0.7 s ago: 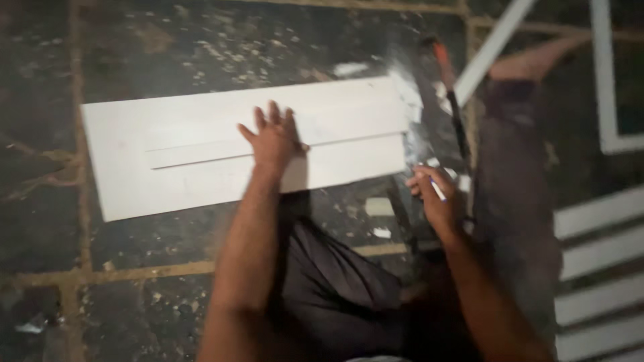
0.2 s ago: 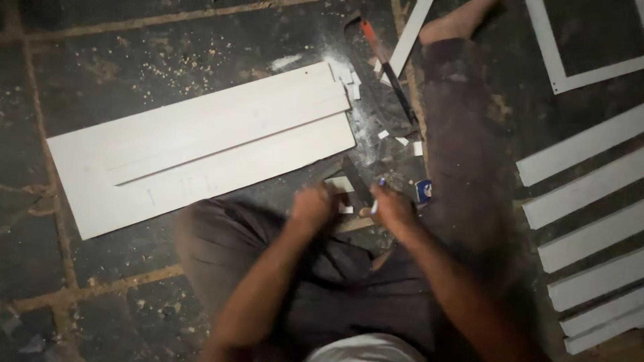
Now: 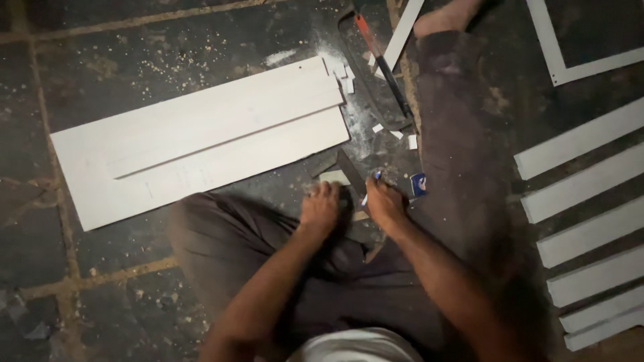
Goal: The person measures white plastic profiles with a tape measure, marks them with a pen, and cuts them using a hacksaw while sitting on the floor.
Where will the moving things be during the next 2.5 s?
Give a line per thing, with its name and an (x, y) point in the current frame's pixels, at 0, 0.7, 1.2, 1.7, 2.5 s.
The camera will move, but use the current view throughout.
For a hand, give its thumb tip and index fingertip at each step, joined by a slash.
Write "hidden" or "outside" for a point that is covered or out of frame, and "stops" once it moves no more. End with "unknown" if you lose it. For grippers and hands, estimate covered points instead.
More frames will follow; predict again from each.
blue and white pen: (370, 190) (415, 162) (380, 189) (323, 193) (284, 180)
blue tape measure: (419, 184) (391, 189) (369, 193) (308, 199) (271, 187)
left hand: (339, 204)/(334, 183) (339, 214)/(329, 213) (347, 206)/(348, 205) (294, 193)/(298, 197) (258, 194)/(255, 195)
right hand: (371, 195)/(371, 184) (415, 174)/(413, 165) (369, 205)/(371, 178) (307, 209)/(305, 188) (269, 196)/(267, 174)

